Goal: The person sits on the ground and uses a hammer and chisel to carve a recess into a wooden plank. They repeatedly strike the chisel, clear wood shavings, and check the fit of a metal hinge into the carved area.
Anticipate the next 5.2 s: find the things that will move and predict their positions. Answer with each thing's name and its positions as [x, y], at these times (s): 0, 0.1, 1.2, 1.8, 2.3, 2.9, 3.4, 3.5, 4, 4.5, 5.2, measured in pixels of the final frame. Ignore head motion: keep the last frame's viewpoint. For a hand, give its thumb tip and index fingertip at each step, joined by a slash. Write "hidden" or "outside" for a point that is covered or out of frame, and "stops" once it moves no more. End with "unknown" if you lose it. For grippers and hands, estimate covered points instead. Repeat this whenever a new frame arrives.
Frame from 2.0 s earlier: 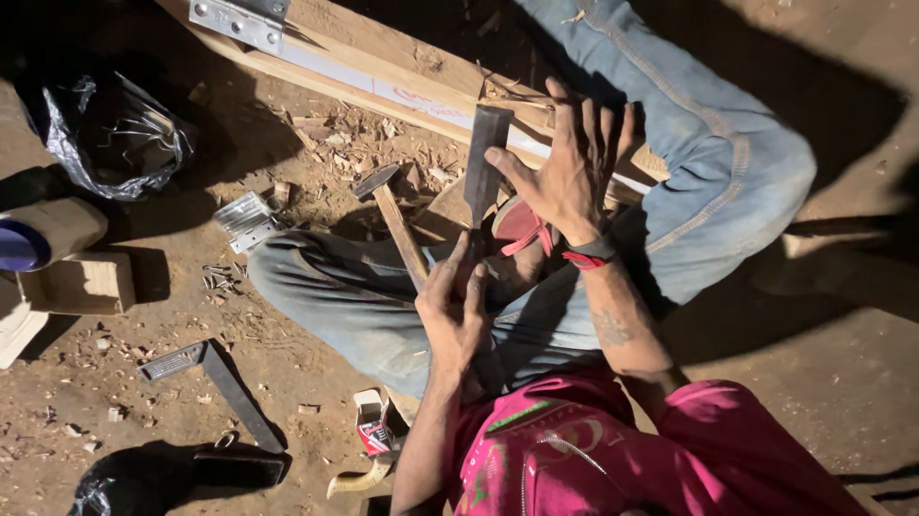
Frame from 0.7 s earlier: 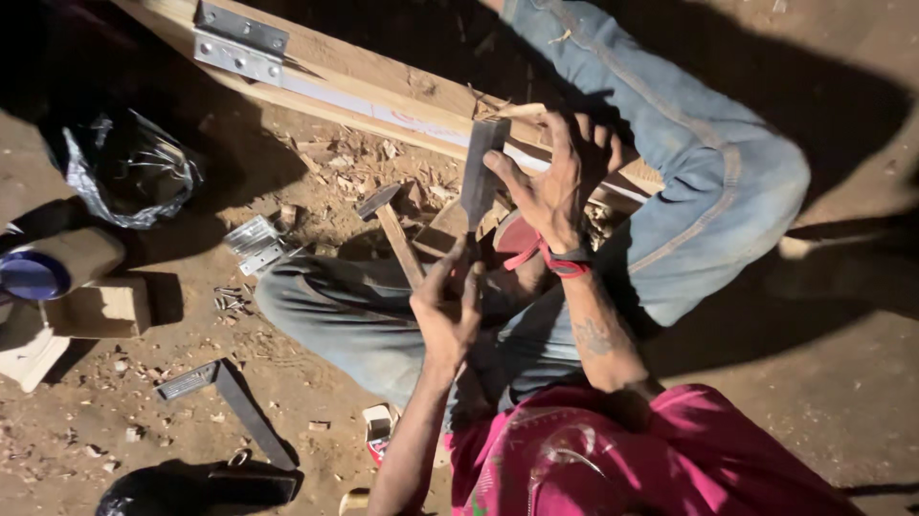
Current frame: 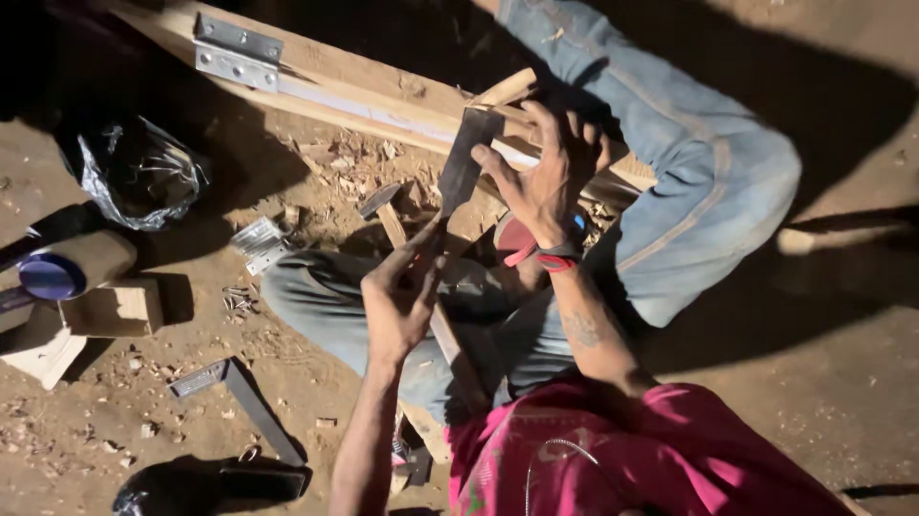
wide chisel with orange handle: [448, 209] [403, 215] [457, 227] [471, 232] [472, 230] [467, 229] [469, 220] [465, 218] [466, 216] [453, 214] [455, 211]
left hand: [435, 265]/[425, 232] [416, 280]/[396, 246] [447, 292]/[439, 258] [462, 296]/[452, 268] [462, 301]/[454, 266] [461, 294]/[454, 264] [462, 286]/[453, 259] [458, 285]/[450, 259] [454, 282]/[448, 263] [443, 276]/[440, 252] [451, 269]/[446, 252]
right hand: [483, 146]/[530, 102] [518, 136]/[549, 93] [467, 186]/[532, 104] [476, 189]/[533, 106] [476, 190]/[532, 111] [478, 180]/[531, 110] [477, 173]/[530, 107] [476, 171]/[530, 107] [478, 165]/[530, 106] stops

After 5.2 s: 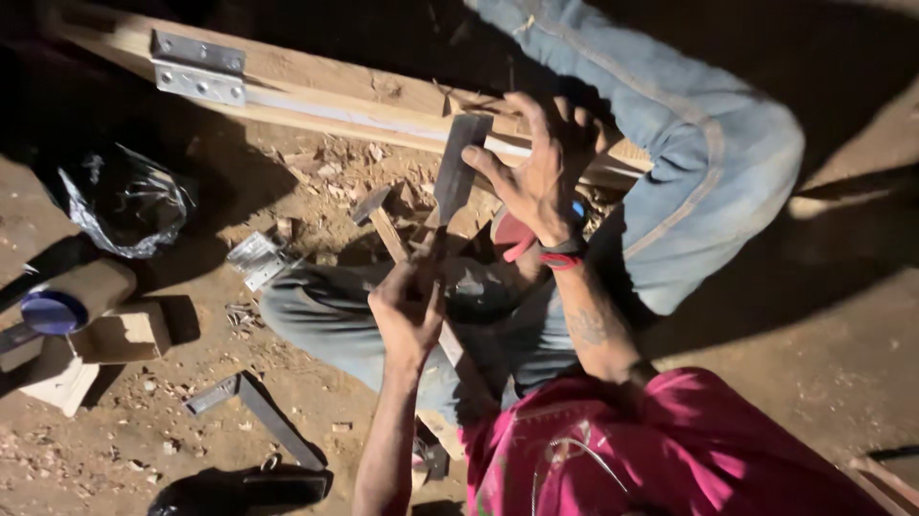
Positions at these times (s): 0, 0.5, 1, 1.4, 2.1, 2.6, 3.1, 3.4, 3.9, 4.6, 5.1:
wide chisel with orange handle: [447, 212] [452, 209] [454, 221] [451, 216] [449, 205] [451, 242] [479, 227] [479, 228] [483, 218] [421, 247] [387, 259]
left hand: [448, 271]/[442, 254] [444, 268]/[437, 255] [452, 283]/[438, 255] [450, 274]/[437, 250] [444, 262]/[431, 233] [454, 308]/[437, 274] [472, 296]/[462, 261] [473, 302]/[464, 268] [478, 282]/[469, 264] [426, 313]/[411, 273] [405, 310]/[387, 285]
right hand: [466, 157]/[514, 96] [466, 154]/[511, 101] [459, 176]/[520, 93] [454, 164]/[514, 101] [467, 152]/[517, 102] [531, 155]/[570, 93] [495, 183]/[553, 102] [489, 178]/[550, 107] [494, 173]/[551, 107] [525, 135]/[535, 96] [516, 111]/[518, 106]

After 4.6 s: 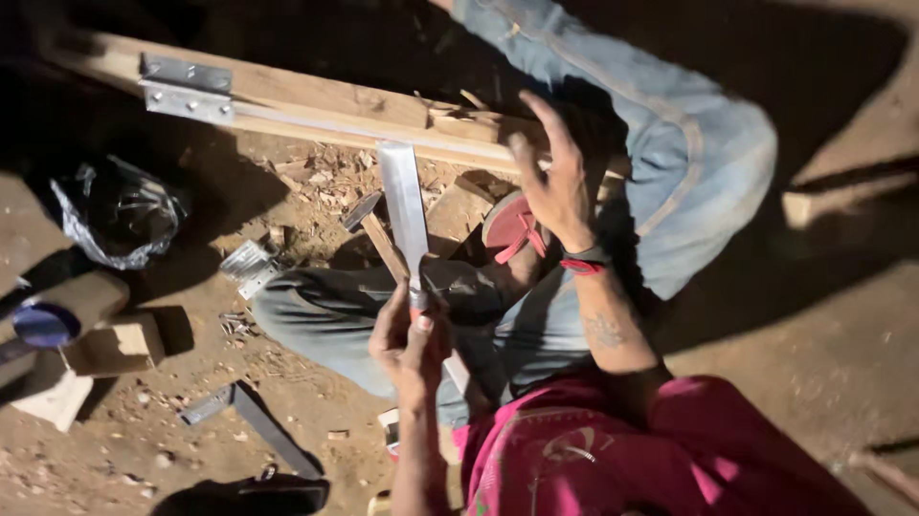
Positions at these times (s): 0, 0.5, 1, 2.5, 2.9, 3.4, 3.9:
wide chisel with orange handle: [412, 251] [379, 264] [384, 257] [411, 254] [427, 253] [467, 224] [452, 224]
wooden frame panel with hinge: [352, 115] [352, 115] [352, 115] [408, 125] [377, 125] [357, 116] [354, 110]
left hand: [419, 316]/[403, 277] [399, 314]/[381, 290] [401, 305]/[383, 281] [430, 294]/[414, 274] [441, 295]/[425, 273] [469, 286]/[456, 252] [451, 287]/[437, 255]
right hand: [511, 138]/[519, 99] [501, 114]/[503, 109] [524, 97]/[526, 66] [529, 99]/[536, 97] [515, 114]/[512, 109] [517, 152]/[535, 90] [467, 177]/[500, 93]

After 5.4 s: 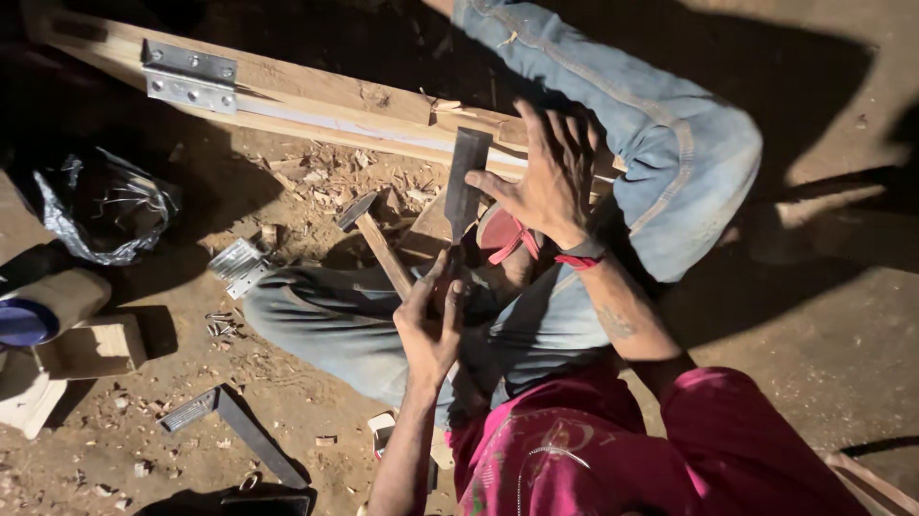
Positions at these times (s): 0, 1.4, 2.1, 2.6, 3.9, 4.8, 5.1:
wide chisel with orange handle: [458, 225] [461, 222] [370, 241] [392, 260] [381, 255] [410, 251] [411, 252]
left hand: [453, 285]/[440, 257] [456, 283]/[448, 258] [389, 300]/[367, 270] [405, 307]/[387, 283] [397, 303]/[377, 279] [419, 303]/[401, 277] [420, 302]/[405, 278]
right hand: [467, 182]/[523, 103] [467, 174]/[520, 114] [469, 144]/[476, 87] [465, 55]/[460, 32] [455, 182]/[451, 170] [507, 145]/[508, 114] [503, 136]/[509, 138]

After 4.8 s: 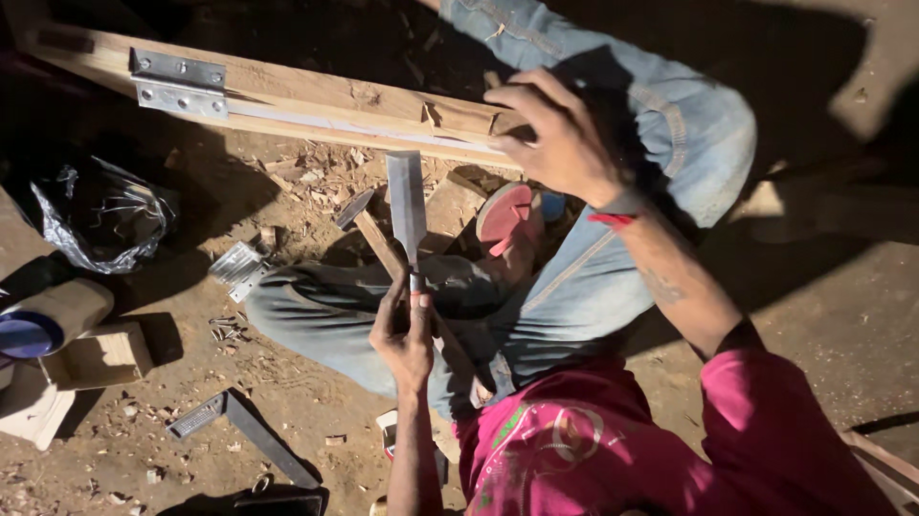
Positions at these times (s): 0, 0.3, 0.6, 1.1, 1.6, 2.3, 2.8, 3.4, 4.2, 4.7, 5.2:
wide chisel with orange handle: [411, 247] [412, 248] [405, 243] [463, 168] [499, 90] [488, 77] [488, 74] [530, 75] [525, 79] [528, 72] [531, 69]
hammer with wooden handle: [408, 287] [408, 287] [408, 287] [408, 287] [403, 295] [404, 294] [403, 295] [424, 291] [432, 284] stops
left hand: [422, 298]/[403, 274] [423, 297]/[406, 274] [420, 296]/[402, 268] [404, 231]/[433, 198] [414, 261]/[372, 238] [414, 260]/[379, 238] [414, 256]/[380, 236] [424, 248]/[390, 229] [428, 240]/[394, 223] stops
right hand: [503, 135]/[502, 103] [498, 126]/[505, 128] [524, 57]/outside [416, 280]/[405, 251] [434, 179]/[472, 107] [431, 170]/[463, 99] [433, 161]/[458, 98] [502, 85]/[513, 37] [535, 70]/[538, 11] [540, 45]/outside [555, 43]/outside

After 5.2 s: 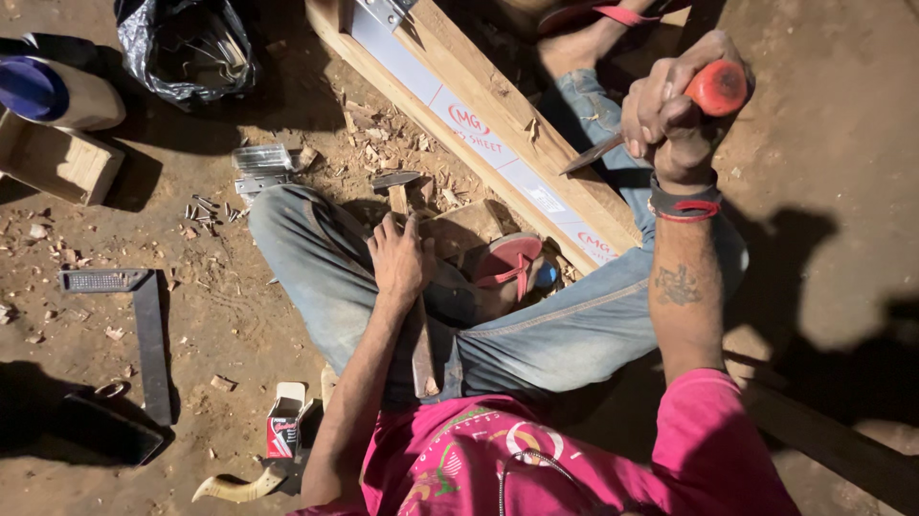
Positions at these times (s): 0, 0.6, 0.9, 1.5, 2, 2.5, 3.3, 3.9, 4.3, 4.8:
wide chisel with orange handle: [643, 129] [639, 132] [636, 135] [637, 136] [634, 134] [627, 124] [587, 145] [631, 118] [592, 144] [648, 102]
hammer with wooden handle: [411, 284] [410, 282] [406, 282] [402, 283] [402, 282] [393, 281] [390, 284] [408, 236] [564, 135] [379, 233]
left hand: [430, 245]/[414, 215] [429, 242]/[411, 212] [427, 241]/[411, 212] [425, 242]/[409, 211] [424, 242]/[408, 213] [415, 244]/[401, 215] [412, 244]/[398, 216] [417, 260]/[407, 179] [549, 164]/[652, 69] [390, 237]/[394, 188]
right hand: [679, 114]/[679, 85] [667, 118]/[670, 90] [660, 127]/[662, 93] [657, 125]/[655, 101] [649, 128]/[647, 102] [599, 124]/[609, 98] [529, 167]/[568, 148] [616, 92]/[630, 81] [601, 98]/[607, 77] [744, 57]/[705, 88]

